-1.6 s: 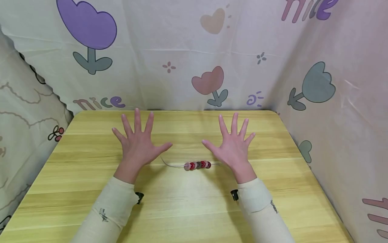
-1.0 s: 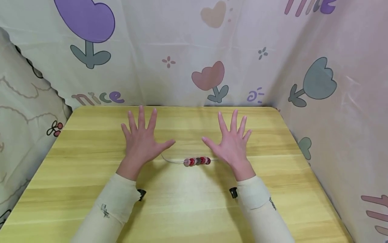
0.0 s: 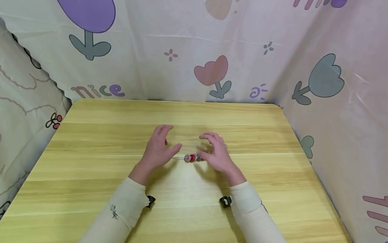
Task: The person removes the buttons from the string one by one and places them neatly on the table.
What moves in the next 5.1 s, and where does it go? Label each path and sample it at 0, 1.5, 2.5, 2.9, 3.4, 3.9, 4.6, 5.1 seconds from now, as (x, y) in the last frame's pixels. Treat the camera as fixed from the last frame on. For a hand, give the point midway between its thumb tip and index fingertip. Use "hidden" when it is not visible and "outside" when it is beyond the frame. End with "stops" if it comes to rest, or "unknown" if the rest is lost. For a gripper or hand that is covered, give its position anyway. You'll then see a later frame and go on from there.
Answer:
pink button: (187, 159) (187, 158) (185, 153) (186, 152) (188, 151) (185, 152) (179, 151) (174, 150)
left hand: (173, 137) (180, 161) (177, 155) (179, 154) (186, 153) (183, 156) (176, 154) (171, 153)
right hand: (195, 145) (192, 159) (190, 156) stops

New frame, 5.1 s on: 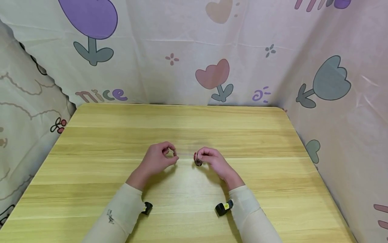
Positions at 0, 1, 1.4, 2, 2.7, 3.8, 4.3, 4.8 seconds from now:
pink button: (175, 153) (166, 153) (161, 153) (155, 154) (149, 162) (148, 163) (148, 164) hidden
left hand: (172, 157) (163, 157) (157, 157) (151, 158) (145, 167) (144, 166) (144, 166) (154, 163)

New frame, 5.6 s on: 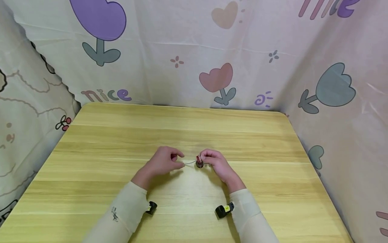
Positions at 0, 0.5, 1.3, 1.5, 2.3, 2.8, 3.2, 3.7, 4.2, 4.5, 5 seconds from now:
red button: (198, 159) (198, 159) (197, 159) (197, 159) (196, 158) (194, 158) (190, 157) (183, 155) (177, 155) (173, 154) (168, 153)
left hand: (180, 163) (189, 165) (190, 165) (188, 164) (194, 160) (191, 162) (187, 162) (180, 160) (174, 159) (170, 158) (164, 157)

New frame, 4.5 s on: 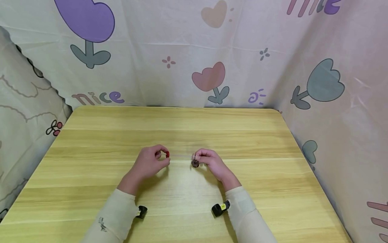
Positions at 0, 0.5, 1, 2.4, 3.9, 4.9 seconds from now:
red button: (167, 155) (162, 154) (157, 153) (136, 159) (132, 165) hidden
left hand: (164, 159) (158, 158) (153, 158) (135, 164) (127, 167) (144, 159)

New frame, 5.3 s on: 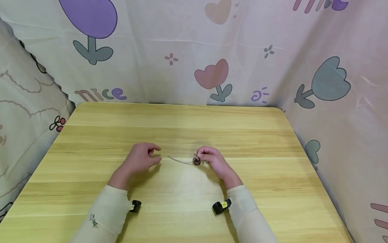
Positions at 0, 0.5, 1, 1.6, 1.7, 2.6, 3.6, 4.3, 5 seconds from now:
pink button: (195, 157) (195, 157) (195, 157) (195, 157) (194, 157) (193, 155) (191, 155) (184, 154) (175, 152)
left hand: (156, 156) (177, 161) (186, 165) (182, 165) (180, 165) (184, 157) (189, 158) (181, 157) (172, 156)

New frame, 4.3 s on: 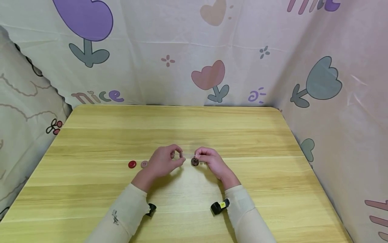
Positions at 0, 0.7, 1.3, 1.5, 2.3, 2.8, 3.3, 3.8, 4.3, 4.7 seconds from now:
pink button: (181, 155) (172, 153) (165, 152) (163, 152) (154, 151) (144, 152) (132, 155) (124, 157) (119, 162) (119, 162)
left hand: (179, 158) (170, 157) (162, 157) (160, 157) (152, 156) (141, 154) (129, 156) (121, 159) (115, 163) (115, 164)

